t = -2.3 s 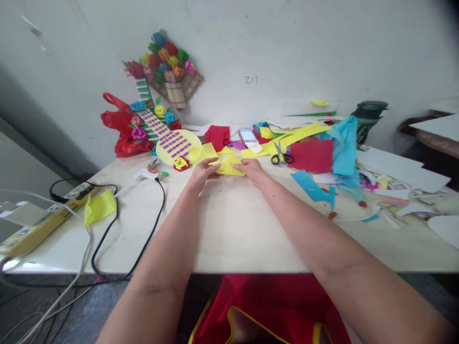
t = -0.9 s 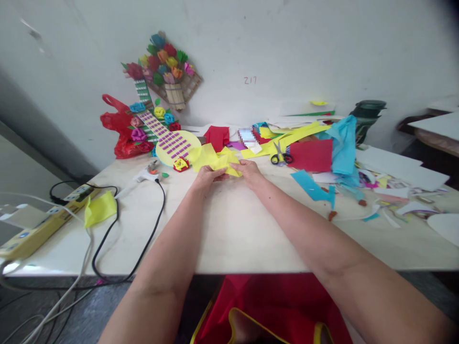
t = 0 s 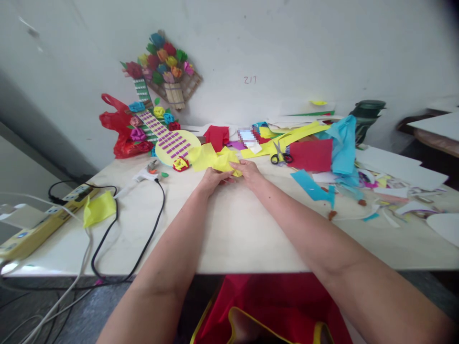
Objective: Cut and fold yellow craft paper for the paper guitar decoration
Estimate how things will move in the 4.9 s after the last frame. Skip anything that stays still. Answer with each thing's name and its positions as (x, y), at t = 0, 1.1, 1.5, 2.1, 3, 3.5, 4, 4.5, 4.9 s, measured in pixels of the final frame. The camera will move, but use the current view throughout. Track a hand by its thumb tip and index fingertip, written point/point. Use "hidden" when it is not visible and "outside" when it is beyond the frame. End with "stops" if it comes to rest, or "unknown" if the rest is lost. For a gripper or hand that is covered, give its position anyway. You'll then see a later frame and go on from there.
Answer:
yellow paper piece folded into a petal: (227, 162) (227, 168) (228, 170) (227, 170) (227, 171) (226, 172) (226, 172) (227, 169) (227, 169)
left hand: (234, 173)/(234, 170) (219, 164)/(220, 166) (224, 171)/(220, 172) (219, 169)/(220, 167) (218, 169)/(220, 167) (221, 169)/(220, 168) (221, 170)/(220, 164) (223, 165)/(223, 167) (226, 169)/(225, 168)

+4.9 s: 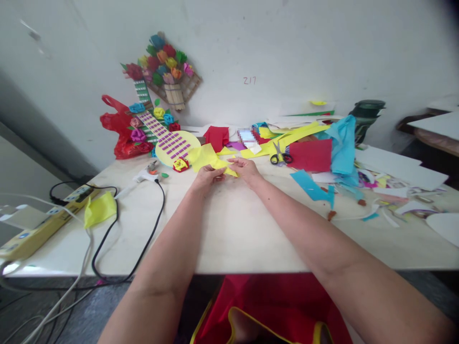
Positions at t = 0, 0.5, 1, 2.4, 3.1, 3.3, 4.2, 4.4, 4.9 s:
yellow paper piece folded into a petal: (227, 169) (226, 169) (226, 170) (231, 177) (234, 177) (233, 177) (230, 176) stops
left hand: (225, 170)/(225, 168) (223, 169)/(222, 167) (222, 169)/(221, 168) (231, 178)/(232, 175) (231, 175)/(226, 176) (230, 175)/(226, 176) (224, 167)/(224, 169) (226, 169)/(226, 169) (220, 162)/(222, 164)
right hand: (229, 163)/(227, 160) (228, 164)/(232, 170) (230, 163)/(232, 169) (228, 166)/(227, 169) (230, 163)/(233, 168) (230, 162)/(232, 167) (226, 171)/(231, 175) stops

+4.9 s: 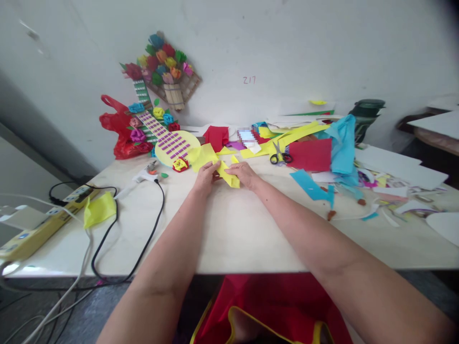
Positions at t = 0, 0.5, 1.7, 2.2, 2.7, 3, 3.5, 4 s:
left hand: (220, 162)/(221, 164) (224, 166)/(222, 168) (221, 170)/(220, 170) (220, 171)/(222, 167) (218, 171)/(219, 166) stops
right hand: (226, 171)/(230, 175) (224, 171)/(230, 174) (228, 169)/(229, 167) (231, 169)/(229, 165) (232, 169)/(229, 165) (233, 169)/(229, 165) (236, 162)/(231, 165) (230, 168)/(229, 166)

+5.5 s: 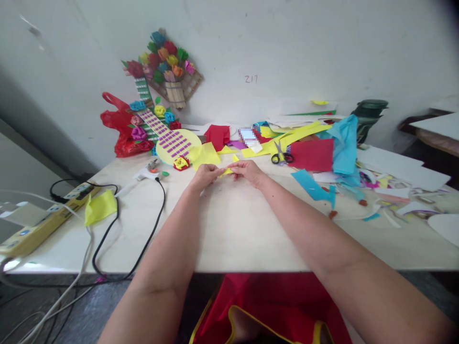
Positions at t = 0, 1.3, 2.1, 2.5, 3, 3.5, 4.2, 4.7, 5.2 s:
left hand: (226, 170)/(217, 177) (226, 170)/(218, 176) (227, 167)/(224, 174) (229, 170)/(224, 178) (229, 174)/(223, 180) (232, 173)/(225, 178) (231, 171)/(226, 175) stops
right hand: (230, 169)/(227, 167) (230, 163)/(234, 169) (232, 160)/(235, 163) (230, 163)/(235, 166) (230, 164)/(236, 167) (228, 166)/(232, 171) (230, 163)/(235, 171) (229, 165)/(233, 169) (228, 167)/(233, 171)

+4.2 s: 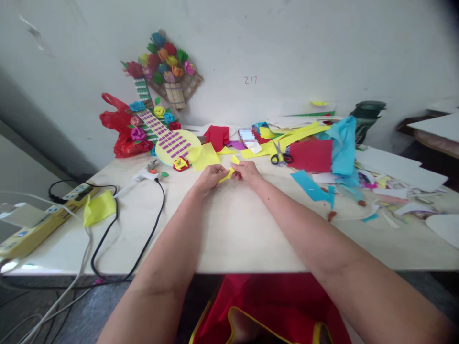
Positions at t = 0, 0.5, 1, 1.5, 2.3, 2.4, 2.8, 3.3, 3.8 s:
yellow paper piece folded into a petal: (229, 175) (228, 174) (229, 175) (231, 173) (232, 171) (232, 171) (231, 167) (233, 168) (234, 165)
right hand: (229, 163)/(235, 171) (228, 166)/(233, 170) (228, 168)/(233, 171) (231, 164)/(234, 170) (238, 160)/(238, 166) (238, 160)/(238, 165) (239, 157)/(237, 163) (231, 164)/(236, 172) (237, 161)/(240, 168)

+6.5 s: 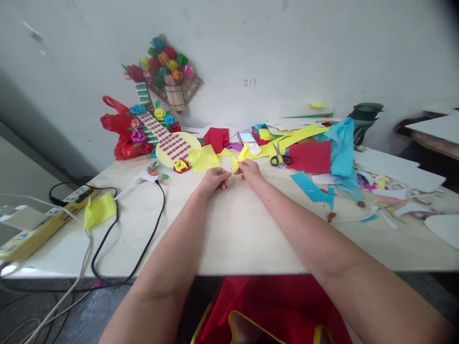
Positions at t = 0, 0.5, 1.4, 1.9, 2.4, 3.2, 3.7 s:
yellow paper piece folded into a petal: (240, 158) (250, 156) (245, 156) (245, 158) (245, 158) (245, 158) hidden
yellow square paper sheet: (204, 158) (204, 158) (210, 161) (210, 163) (219, 160) (217, 161) (218, 166)
left hand: (232, 174)/(228, 176) (216, 171)/(215, 171) (209, 170)/(211, 170) (207, 173)/(209, 173) (215, 172)/(216, 173) (209, 160)/(212, 160) (216, 166)/(213, 161)
right hand: (238, 163)/(238, 166) (251, 163)/(253, 158) (240, 168)/(237, 167) (232, 175)/(230, 175) (233, 177)/(228, 175) (226, 175)/(218, 168) (232, 162)/(234, 158)

